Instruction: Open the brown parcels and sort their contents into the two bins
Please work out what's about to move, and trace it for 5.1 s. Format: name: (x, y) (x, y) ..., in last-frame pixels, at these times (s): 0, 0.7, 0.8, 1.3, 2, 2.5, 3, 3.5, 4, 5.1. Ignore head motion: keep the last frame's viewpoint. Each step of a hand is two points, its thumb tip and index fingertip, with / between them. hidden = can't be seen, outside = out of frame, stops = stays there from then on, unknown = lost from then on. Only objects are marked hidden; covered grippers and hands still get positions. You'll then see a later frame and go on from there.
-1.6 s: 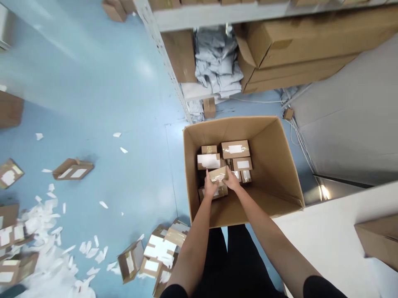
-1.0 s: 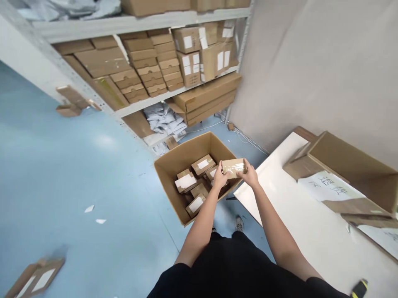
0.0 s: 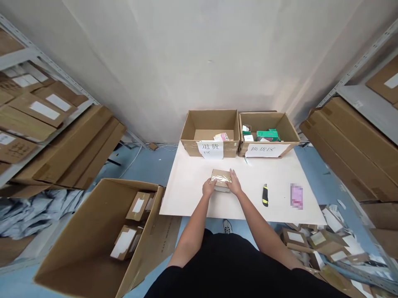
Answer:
small brown cardboard parcel: (221, 179) (219, 171) (220, 173) (219, 174) (230, 178) stops
black and yellow utility knife: (265, 195) (265, 195) (265, 195) (265, 195) (264, 193) (260, 191) (250, 174) (231, 170) (232, 172) hidden
left hand: (216, 178)/(214, 179) (218, 186)/(220, 178) (218, 190)/(221, 182) (214, 181)/(219, 165) (228, 185)/(224, 168) (227, 186)/(225, 169) (229, 187)/(226, 169) stops
right hand: (227, 181)/(230, 169) (223, 186)/(227, 176) (223, 187)/(226, 177) (223, 189)/(221, 182) (266, 183)/(270, 177) (260, 196)/(264, 193) (247, 176)/(250, 176) (232, 171)/(230, 167) (232, 175)/(230, 170) unknown

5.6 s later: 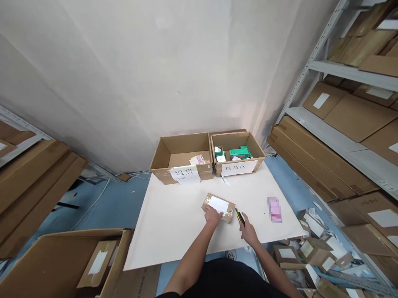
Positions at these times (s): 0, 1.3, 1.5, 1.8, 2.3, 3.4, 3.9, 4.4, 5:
small brown cardboard parcel: (219, 207) (232, 206) (232, 207) (233, 207) (232, 207) (223, 213) (225, 216) (225, 214) (221, 218)
black and yellow utility knife: (240, 218) (249, 213) (249, 211) (250, 214) (249, 212) (244, 203) (249, 218) (250, 225) (233, 212)
left hand: (221, 213)/(212, 206) (228, 211)/(224, 200) (228, 211)/(224, 200) (228, 212)/(224, 200) (229, 213)/(225, 200) (227, 223)/(222, 209) (227, 219)/(226, 207) (228, 218)/(225, 208) (218, 220)/(213, 212)
right hand: (241, 222)/(241, 213) (246, 208)/(247, 213) (247, 208)/(248, 213) (247, 211)/(248, 216) (244, 213)/(247, 214) (236, 206)/(243, 206) (244, 211)/(248, 220) (244, 221)/(251, 229) (229, 209)/(231, 211)

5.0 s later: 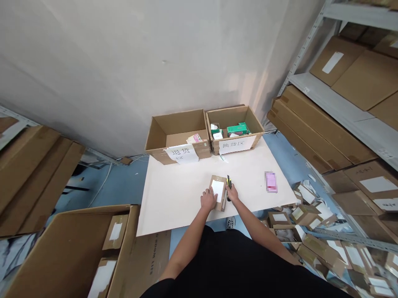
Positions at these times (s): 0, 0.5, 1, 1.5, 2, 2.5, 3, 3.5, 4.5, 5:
small brown cardboard parcel: (218, 192) (203, 191) (186, 191) (187, 189) (193, 188) (193, 187) (195, 185) (198, 186) (199, 188) (195, 186)
black and yellow utility knife: (229, 186) (210, 197) (185, 197) (189, 196) (185, 179) (190, 187) (207, 205) (215, 203) (213, 206) (208, 180)
left hand: (215, 194)/(211, 187) (199, 200)/(195, 191) (177, 198)/(176, 188) (189, 199)/(186, 181) (195, 198)/(192, 181) (195, 196)/(191, 181) (198, 192)/(189, 181) (200, 190)/(201, 181) (200, 189)/(199, 182) (191, 193)/(190, 187)
right hand: (226, 184)/(228, 186) (211, 190)/(212, 193) (188, 190)/(190, 190) (192, 188)/(195, 191) (189, 180)/(192, 179) (196, 196)/(196, 191) (208, 202)/(211, 204) (217, 194)/(218, 199) (216, 198)/(217, 205) (204, 181)/(211, 182)

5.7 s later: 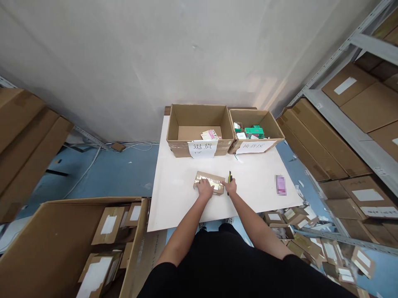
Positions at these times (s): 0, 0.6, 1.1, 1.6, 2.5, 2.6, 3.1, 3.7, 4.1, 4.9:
small brown cardboard parcel: (210, 183) (210, 184) (210, 184) (212, 182) (218, 184) (218, 185) (220, 185) (221, 188) (220, 185) (217, 185)
black and yellow utility knife: (229, 182) (232, 190) (237, 199) (242, 194) (250, 186) stops
flat orange product box: hidden hidden hidden hidden hidden hidden hidden (219, 190) (218, 191) (218, 178)
left hand: (212, 186)/(208, 179) (214, 188)/(213, 179) (212, 184)/(212, 177) (210, 181)/(205, 174) (211, 187)/(208, 184) (211, 187)/(206, 181) (215, 189)/(217, 186) (215, 209)/(217, 193) (214, 203)/(214, 201) (210, 196)/(214, 190)
right hand: (221, 182)/(228, 181) (226, 182)/(229, 189) (236, 190)/(235, 198) unknown

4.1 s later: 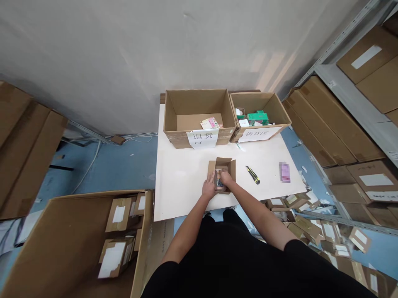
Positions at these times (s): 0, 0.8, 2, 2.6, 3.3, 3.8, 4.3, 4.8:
small brown cardboard parcel: (222, 175) (219, 175) (186, 174) stops
flat orange product box: (220, 180) (219, 169) (221, 175) (222, 175) (264, 150) (275, 148) (269, 135) (243, 123)
white translucent wrapping: hidden (222, 175) (230, 165) (228, 172) stops
left hand: (216, 192)/(216, 190) (212, 186)/(216, 180) (219, 187)/(220, 184) (222, 180)/(221, 179) (251, 156)/(243, 144) (267, 150)/(255, 138) (258, 144)/(250, 133) (235, 134)/(229, 124)
right hand: (220, 178)/(218, 172) (223, 166)/(219, 165) (236, 179)/(235, 168) (226, 184)/(222, 177) (265, 153)/(260, 142) (269, 151)/(263, 140) (266, 144)/(258, 136) (245, 130)/(241, 124)

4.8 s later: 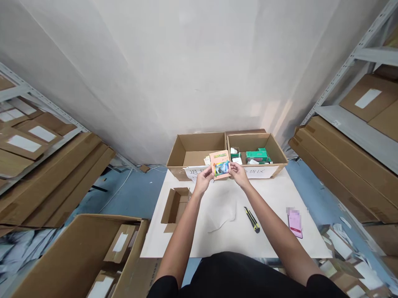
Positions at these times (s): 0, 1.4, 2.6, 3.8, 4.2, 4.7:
small brown cardboard parcel: (177, 208) (177, 208) (188, 216) (318, 239) outside outside
white translucent wrapping: (222, 214) (225, 212) (183, 218) (326, 252) outside outside
right hand: (228, 170)/(226, 164) (229, 218)/(227, 216) (186, 228)/(184, 223) (317, 278)/(313, 269) outside outside

